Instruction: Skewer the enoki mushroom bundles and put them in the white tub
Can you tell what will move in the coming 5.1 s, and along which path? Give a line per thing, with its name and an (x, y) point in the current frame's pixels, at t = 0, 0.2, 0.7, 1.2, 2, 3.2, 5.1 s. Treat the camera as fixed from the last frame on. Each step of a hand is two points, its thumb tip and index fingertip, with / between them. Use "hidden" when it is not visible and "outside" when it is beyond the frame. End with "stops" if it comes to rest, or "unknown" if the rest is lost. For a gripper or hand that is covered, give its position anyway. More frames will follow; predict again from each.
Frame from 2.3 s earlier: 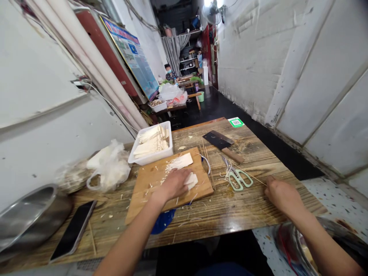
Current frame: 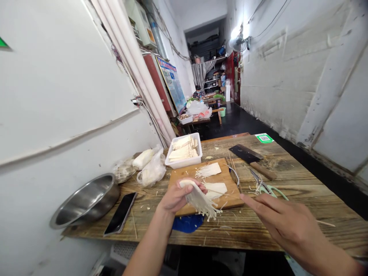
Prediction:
wide enoki mushroom bundle: (198, 198) (199, 202) (200, 201) (201, 205) (203, 203) (216, 212) (234, 219)
bamboo skewer: (276, 209) (279, 212) (282, 215) (284, 229) (285, 227) (287, 228) hidden
left hand: (194, 187)/(199, 185) (195, 192)/(201, 189) (198, 192)/(203, 189) (199, 205)/(203, 200) (202, 202)/(206, 198) (218, 210)/(222, 204) (221, 217)/(229, 213)
right hand: (264, 209)/(242, 196) (267, 215)/(243, 200) (270, 217)/(245, 202) (282, 234)/(248, 214) (285, 233)/(251, 214) (276, 228)/(251, 212) unknown

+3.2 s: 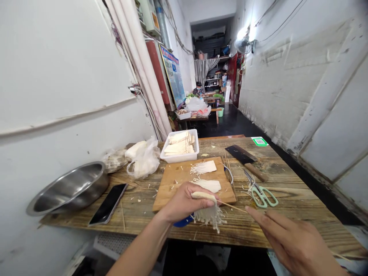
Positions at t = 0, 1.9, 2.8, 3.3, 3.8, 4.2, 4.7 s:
wide enoki mushroom bundle: (208, 209) (218, 218) (225, 235) (224, 231) (219, 223) (220, 216) (245, 180)
bamboo skewer: (276, 227) hidden (296, 231) (274, 223) (267, 217) (261, 205) (276, 186)
left hand: (215, 205)/(219, 200) (220, 213)/(227, 209) (229, 228)/(236, 227) (232, 225)/(238, 225) (219, 213)/(229, 207) (221, 204)/(227, 197) (205, 186)/(207, 180)

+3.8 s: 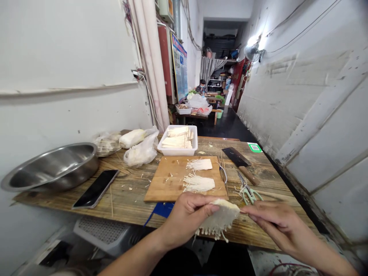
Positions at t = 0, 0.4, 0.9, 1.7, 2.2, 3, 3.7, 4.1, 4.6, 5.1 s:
wide enoki mushroom bundle: (220, 217) (218, 211) (242, 181) (245, 173) (239, 161) (214, 151) (216, 151) (216, 147) (212, 159) (220, 191)
tapered enoki mushroom bundle: (200, 183) (200, 183) (204, 184) (195, 179) (196, 168) (208, 170) (195, 168) (166, 162) (187, 184) (200, 187)
thin enoki mushroom bundle: hidden hidden hidden hidden hidden hidden (218, 167) (205, 159) (209, 172) (209, 172)
bamboo skewer: (265, 215) (258, 205) (270, 189) (264, 181) (238, 167) (219, 156) (223, 155) (221, 155) (230, 166) (245, 183)
left hand: (221, 207)/(229, 203) (222, 200)/(226, 194) (202, 182)/(204, 177) (210, 185)/(211, 182) (200, 161)/(204, 162) (213, 161)/(212, 161) (197, 154)/(197, 156) (162, 153)/(164, 150) (185, 172)/(187, 171) (203, 175)/(204, 174)
right hand: (255, 217)/(237, 209) (237, 201)/(232, 206) (260, 186)/(254, 180) (259, 181)/(257, 172) (233, 172)/(229, 170) (213, 162)/(213, 165) (217, 155)/(218, 158) (211, 153)/(210, 154) (225, 166)/(221, 163) (238, 184)/(230, 182)

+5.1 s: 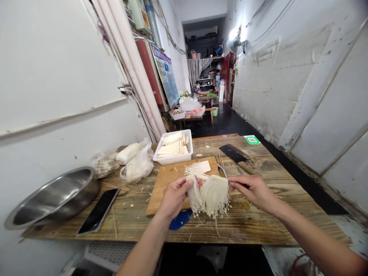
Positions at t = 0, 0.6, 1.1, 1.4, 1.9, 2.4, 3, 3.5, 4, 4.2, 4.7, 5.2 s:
wide enoki mushroom bundle: (216, 194) (216, 196) (216, 198) (217, 199) (219, 202) (219, 209) (218, 204) (219, 206) (222, 209) (223, 209) (213, 202) (212, 199)
tapered enoki mushroom bundle: (194, 194) (195, 193) (196, 195) (197, 196) (197, 198) (201, 203) (201, 199) (200, 202) (205, 206) (206, 207) (201, 200) (200, 195)
bamboo skewer: (239, 182) (243, 187) (244, 188) (245, 189) (248, 191) (247, 193) (245, 190) (244, 189) (246, 191) (247, 191) (235, 191) (234, 193)
left hand: (195, 180)/(197, 179) (197, 181)/(200, 179) (198, 183)/(201, 181) (199, 184)/(203, 183) (202, 185)/(205, 186) (209, 191)/(211, 190) (203, 185)/(207, 181) (202, 186)/(206, 185) (208, 190)/(210, 196) (210, 189)/(214, 193) (213, 197)/(214, 194) (212, 197)/(214, 186)
right hand: (232, 184)/(224, 183) (232, 188)/(221, 185) (232, 188)/(220, 184) (232, 189)/(220, 185) (234, 191)/(222, 187) (232, 192)/(222, 192) (232, 189)/(224, 191) (232, 190)/(223, 191) (234, 190)/(232, 199) (233, 188)/(232, 197) (227, 191)/(226, 198) (229, 195)/(221, 193)

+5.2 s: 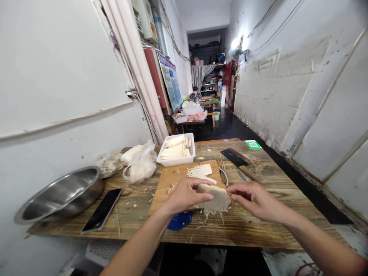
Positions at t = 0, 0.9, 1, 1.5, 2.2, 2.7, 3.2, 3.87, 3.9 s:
wide enoki mushroom bundle: (214, 199) (203, 177) (203, 175) (198, 182) (194, 188) (190, 194) (189, 193) (194, 176) (193, 176)
tapered enoki mushroom bundle: (203, 195) (196, 172) (195, 169) (191, 174) (187, 183) (185, 187) (184, 186) (189, 168) (188, 168)
bamboo skewer: (236, 194) (218, 192) (207, 200) (195, 207) (188, 212) (186, 217) (187, 216) (212, 189) (212, 188)
left hand: (214, 197)/(216, 187) (193, 167)/(200, 169) (192, 170)/(197, 169) (187, 180)/(189, 174) (180, 187)/(185, 182) (175, 191)/(176, 186) (176, 191)/(179, 185) (170, 187)/(172, 182) (171, 187)/(173, 182)
right hand: (231, 195)/(222, 194) (215, 189)/(207, 184) (207, 198)/(198, 190) (200, 214)/(192, 217) (194, 220)/(190, 229) (191, 223)/(186, 231) (191, 223)/(185, 226) (214, 194)/(210, 194) (215, 193)/(210, 193)

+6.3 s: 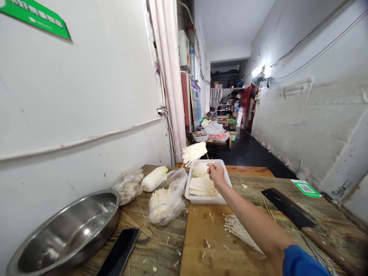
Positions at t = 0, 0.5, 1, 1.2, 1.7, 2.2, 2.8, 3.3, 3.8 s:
wide enoki mushroom bundle: (194, 153) (203, 169) stops
tapered enoki mushroom bundle: (193, 147) (202, 163) stops
square-cut enoki mushroom bundle: (235, 223) (235, 223) (235, 223) (235, 223) (235, 223) (235, 223) (231, 220) (229, 219) (242, 210)
bamboo skewer: (208, 158) (213, 172) (214, 176) (214, 176) hidden hidden hidden hidden hidden
bamboo skewer: hidden hidden (273, 217) (280, 227) (290, 232) (293, 230) (297, 227) (308, 230) (305, 240)
right hand: (207, 165)/(207, 165) (207, 170)/(208, 170) (274, 228)/(279, 233) (283, 247)/(288, 249) (289, 249)/(291, 246) unknown

